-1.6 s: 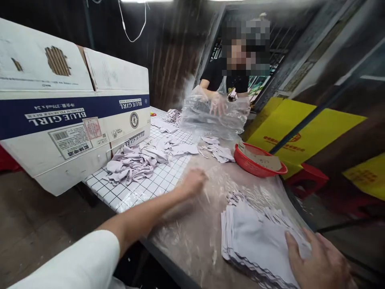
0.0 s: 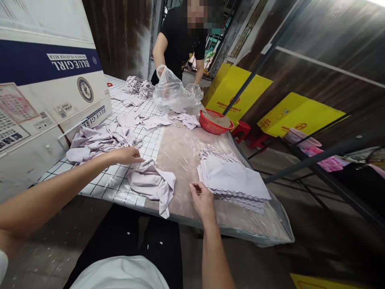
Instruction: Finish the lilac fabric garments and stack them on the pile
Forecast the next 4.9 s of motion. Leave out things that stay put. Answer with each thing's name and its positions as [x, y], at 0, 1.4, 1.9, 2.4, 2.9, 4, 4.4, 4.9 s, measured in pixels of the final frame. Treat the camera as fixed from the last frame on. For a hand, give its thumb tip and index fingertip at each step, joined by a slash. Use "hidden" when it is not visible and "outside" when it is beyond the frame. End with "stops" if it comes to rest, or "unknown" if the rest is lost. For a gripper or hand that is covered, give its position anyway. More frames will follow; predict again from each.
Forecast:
lilac scalloped-edge garment with straps: [154, 184] [164, 182] [160, 182] [158, 166] [168, 177] [161, 176] stops
left hand: [145, 165]/[137, 163] [136, 154]/[127, 156] [153, 167]/[142, 172] [157, 146]/[156, 150] [153, 164]/[152, 169] unknown
right hand: [189, 183]/[187, 186] [203, 178]/[203, 182] [163, 180]/[162, 182] [174, 167]/[174, 159] [194, 169]/[194, 166] [185, 188]/[184, 188] [185, 186]/[187, 177] [186, 184]/[184, 184]

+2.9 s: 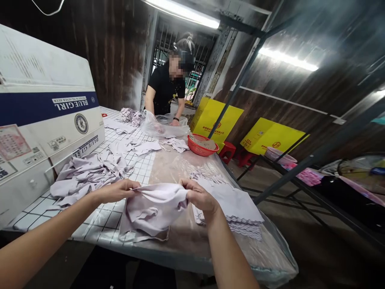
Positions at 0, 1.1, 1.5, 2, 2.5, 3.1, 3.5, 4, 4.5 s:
lilac scalloped-edge garment with straps: [156, 206] [150, 205] [151, 208] [150, 207] [149, 207] [148, 206] [146, 215] [147, 216] [152, 216]
right hand: [181, 196]/[181, 193] [176, 216]/[175, 217] [176, 215]/[178, 204] [177, 212]/[175, 212] [181, 225]/[172, 217] [167, 203]/[165, 205] [176, 233]/[173, 236] [176, 196]/[178, 200] [178, 195]/[182, 200]

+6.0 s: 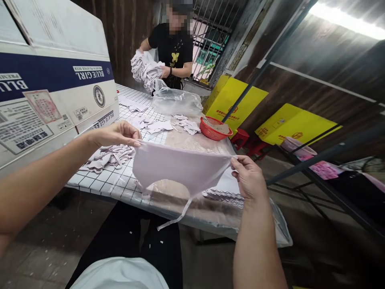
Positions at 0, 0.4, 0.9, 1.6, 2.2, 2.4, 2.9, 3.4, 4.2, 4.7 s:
lilac scalloped-edge garment with straps: [179, 167] [157, 184] [154, 181] [157, 179] [187, 119] [170, 155] [162, 178] [161, 177] stops
left hand: [142, 147]/[133, 148] [141, 158]/[128, 155] [139, 158]/[126, 156] [138, 161]/[131, 158] [155, 99]/[153, 104] [141, 141]/[141, 142] [129, 170]/[126, 171] [136, 156]/[136, 157] [136, 171]/[141, 164] [185, 174]/[188, 168]
right hand: [229, 158]/[233, 161] [187, 170]/[188, 169] [184, 170]/[182, 172] [188, 167]/[190, 170] [212, 123]/[215, 125] [200, 161]/[200, 163] [191, 202]/[185, 199] [184, 184]/[186, 175] [180, 186]/[184, 176] [183, 156]/[185, 155]

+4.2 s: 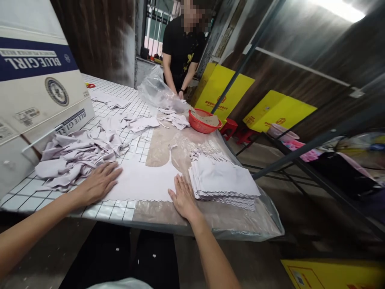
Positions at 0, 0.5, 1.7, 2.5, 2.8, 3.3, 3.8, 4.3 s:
left hand: [116, 180]/[122, 170] [174, 175]/[177, 169] [175, 178]/[177, 169] [172, 178]/[175, 170] [174, 178]/[176, 169] [172, 178]/[176, 170] [173, 178]/[176, 169] [170, 176]/[175, 171]
right hand: [169, 191]/[174, 178] [172, 155]/[174, 154] [168, 146]/[168, 148] [170, 168]/[175, 171] [171, 186]/[176, 189] [169, 171]/[173, 178] [163, 194]/[166, 200] [180, 161]/[180, 161]

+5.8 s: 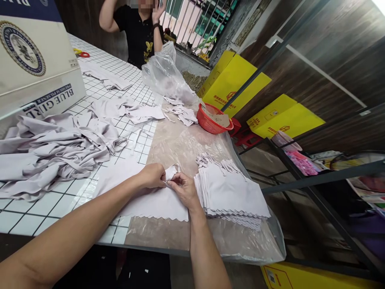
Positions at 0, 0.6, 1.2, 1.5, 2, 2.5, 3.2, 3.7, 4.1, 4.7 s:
lilac scalloped-edge garment with straps: [144, 197] [143, 198] [144, 197] [144, 196] [147, 196] [145, 186] [142, 184] [144, 192] [139, 201] [146, 198]
left hand: [163, 185]/[161, 186] [164, 185]/[159, 186] [164, 183]/[159, 183] [165, 183]/[159, 183] [154, 188]/[159, 182] [164, 207]/[172, 192] [167, 210]/[173, 197] [143, 184]/[152, 171] [141, 184]/[148, 175] [141, 183]/[138, 181]
right hand: [167, 181]/[170, 182] [165, 181]/[168, 182] [166, 177]/[171, 179] [175, 177]/[175, 172] [180, 196]/[180, 184] [181, 154]/[177, 152] [179, 147]/[174, 140] [132, 150]/[135, 150] [129, 195]/[125, 171] [136, 168]/[139, 169]

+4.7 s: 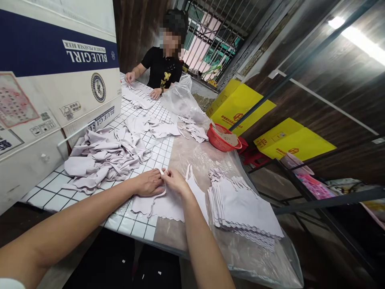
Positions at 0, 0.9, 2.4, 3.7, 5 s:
lilac scalloped-edge garment with straps: [168, 204] [168, 202] [166, 201] [169, 196] [177, 210]
left hand: [164, 190]/[159, 189] [165, 190]/[170, 180] [161, 183]/[160, 184] [144, 183]/[135, 182] [152, 218]/[131, 216]
right hand: [161, 176]/[165, 178] [180, 187]/[177, 190] [166, 180]/[165, 184] [205, 212]/[207, 213] [209, 222]/[207, 227]

